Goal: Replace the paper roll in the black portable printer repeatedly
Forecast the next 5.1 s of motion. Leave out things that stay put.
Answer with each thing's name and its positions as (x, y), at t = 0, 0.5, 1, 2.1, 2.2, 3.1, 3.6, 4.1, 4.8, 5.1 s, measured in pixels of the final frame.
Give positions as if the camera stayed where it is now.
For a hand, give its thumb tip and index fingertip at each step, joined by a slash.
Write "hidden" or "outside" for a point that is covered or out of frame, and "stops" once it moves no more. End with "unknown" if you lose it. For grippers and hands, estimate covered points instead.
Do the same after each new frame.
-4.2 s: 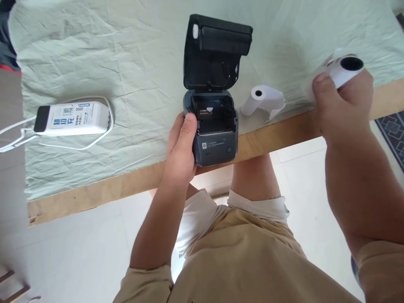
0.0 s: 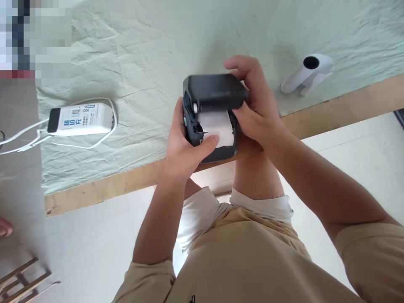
black portable printer: (211, 118) (212, 119) (217, 115) (215, 121) (216, 122) (205, 117) (205, 117) (203, 111) (209, 119) (208, 119)
thicker paper roll with small core: (216, 125) (217, 128) (218, 119) hidden hidden hidden hidden (208, 119) (306, 73) (271, 86)
left hand: (219, 136)/(196, 100) (217, 143)/(185, 96) (227, 149)/(222, 125) (217, 144)/(220, 142) (212, 150)/(203, 114) (174, 111)/(195, 98) (174, 103)/(191, 119) (178, 106)/(198, 114) (188, 111)/(202, 120) (184, 106)/(201, 119)
right hand: (223, 99)/(219, 71) (225, 97)/(214, 88) (231, 87)/(221, 82) (232, 113)/(209, 97) (217, 113)/(207, 95) (216, 125)/(201, 75) (217, 135)/(202, 73) unknown

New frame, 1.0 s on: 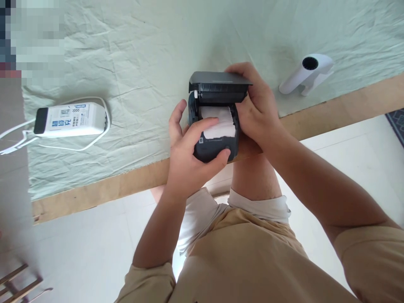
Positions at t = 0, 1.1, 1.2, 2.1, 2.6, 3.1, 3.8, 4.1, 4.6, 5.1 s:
black portable printer: (215, 116) (214, 122) (214, 123) (203, 119) (202, 119) (200, 112) (207, 120) stops
thin paper roll with wide black core: (301, 74) (301, 74) (301, 74) (301, 74) (301, 74) (301, 74) (301, 74) (301, 74) (301, 74) (268, 87)
thicker paper roll with small core: (217, 120) hidden hidden hidden hidden (206, 120) (309, 74) (270, 87) (251, 89) (251, 89)
left hand: (226, 151)/(220, 127) (215, 147)/(218, 144) (211, 153)/(201, 115) (170, 112)/(192, 99) (170, 104)/(189, 120) (175, 106)/(195, 115) (185, 112)/(200, 121) (181, 107)/(199, 120) (182, 109)/(198, 121) (186, 111)/(199, 119)
right hand: (229, 88)/(219, 82) (231, 114)/(207, 97) (215, 114)/(205, 95) (215, 127)/(199, 74) (215, 138)/(200, 72) unknown

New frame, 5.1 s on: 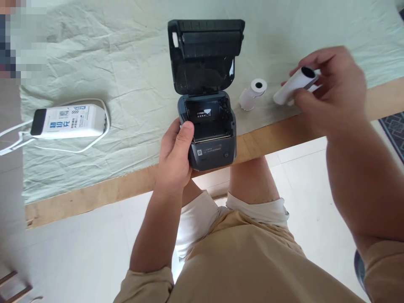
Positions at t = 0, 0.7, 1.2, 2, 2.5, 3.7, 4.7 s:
black portable printer: (208, 125) (209, 128) (205, 116) (208, 126) (207, 127) (211, 122) (217, 119)
thin paper roll with wide black core: (269, 91) (219, 110) (208, 128) hidden hidden hidden hidden
left hand: (188, 113)/(201, 122) (190, 118)/(203, 118) (207, 125)/(202, 119) (212, 136)/(200, 122) (202, 123)/(200, 118) (207, 108)/(207, 115) (186, 100)/(201, 105)

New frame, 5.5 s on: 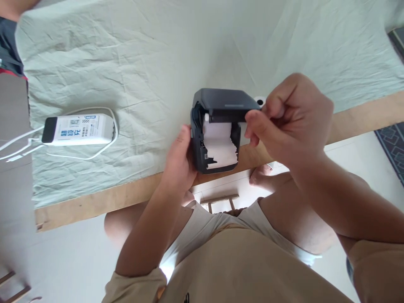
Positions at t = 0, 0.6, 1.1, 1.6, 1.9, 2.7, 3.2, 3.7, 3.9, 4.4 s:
thin paper roll with wide black core: (218, 135) (220, 131) (316, 81) (276, 92) (278, 89) stops
thicker paper roll with small core: (259, 103) (259, 103) (259, 103) (259, 103) (254, 106) (240, 122) (223, 137) (222, 142) (222, 142) hidden
left hand: (192, 116)/(206, 126) (206, 130)/(208, 129) (205, 124)/(211, 130) (199, 133)/(205, 135) (197, 132)/(203, 134) (211, 127)/(210, 124) (208, 134)/(209, 127) (228, 153)/(193, 115) (229, 152)/(194, 114) (231, 164)/(197, 115)
right hand: (243, 114)/(271, 124) (232, 133)/(219, 130) (285, 91)/(292, 89) (266, 106)/(276, 77) (248, 114)/(250, 93) (243, 128)/(256, 103) (231, 142)/(234, 153) (239, 126)/(254, 79) (259, 126)/(266, 89) (248, 129)/(240, 99)

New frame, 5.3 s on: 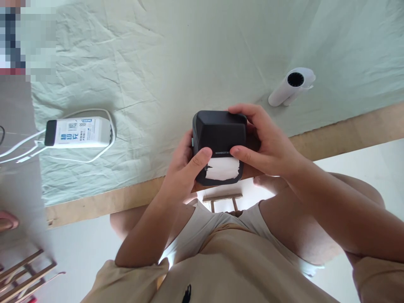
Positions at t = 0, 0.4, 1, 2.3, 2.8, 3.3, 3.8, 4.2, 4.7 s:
black portable printer: (219, 146) (219, 146) (221, 150) (222, 140) (218, 141) (219, 141) (218, 141) (220, 144) (216, 138)
thin paper roll with wide black core: (288, 88) (288, 88) (288, 88) (288, 88) (288, 88) (288, 88) (338, 63) (228, 136) (217, 143)
thicker paper roll with small core: hidden hidden hidden (229, 146) (295, 100) (258, 110) stops
left hand: (211, 142)/(210, 130) (209, 141)/(210, 131) (198, 130)/(208, 130) (210, 134)/(212, 137) (208, 134)/(210, 134) (208, 134)/(209, 135) (209, 132)/(213, 132) (208, 139)/(211, 130) (217, 147)/(209, 130)
right hand: (226, 151)/(222, 115) (227, 150)/(221, 116) (232, 160)/(225, 114) (239, 148)/(218, 128) (254, 108)/(270, 99) (300, 93)/(313, 55) (315, 80)/(335, 41) (234, 136)/(224, 140) (216, 173)/(224, 176)

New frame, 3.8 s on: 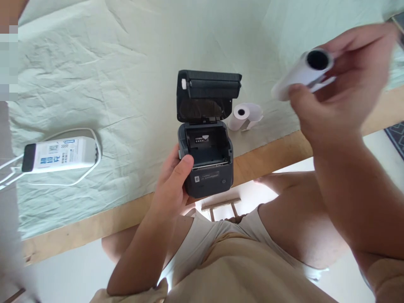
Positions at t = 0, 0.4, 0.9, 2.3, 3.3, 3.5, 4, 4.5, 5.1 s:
thin paper roll with wide black core: (304, 74) (215, 147) (205, 154) hidden (206, 149) (207, 148) (289, 105) (287, 84) (280, 90)
left hand: (195, 145)/(201, 142) (195, 152)/(199, 141) (205, 158)/(197, 141) (189, 146)/(198, 137) (175, 136)/(187, 149) (190, 144)/(198, 147) (188, 144)/(194, 150) stops
right hand: (288, 90)/(298, 56) (220, 146)/(210, 152) (206, 185)/(214, 187) (218, 153)/(243, 152) (235, 122)/(262, 131) (222, 135)/(223, 144) (265, 118)/(264, 84) (264, 99)/(281, 76) (231, 126)/(229, 106)

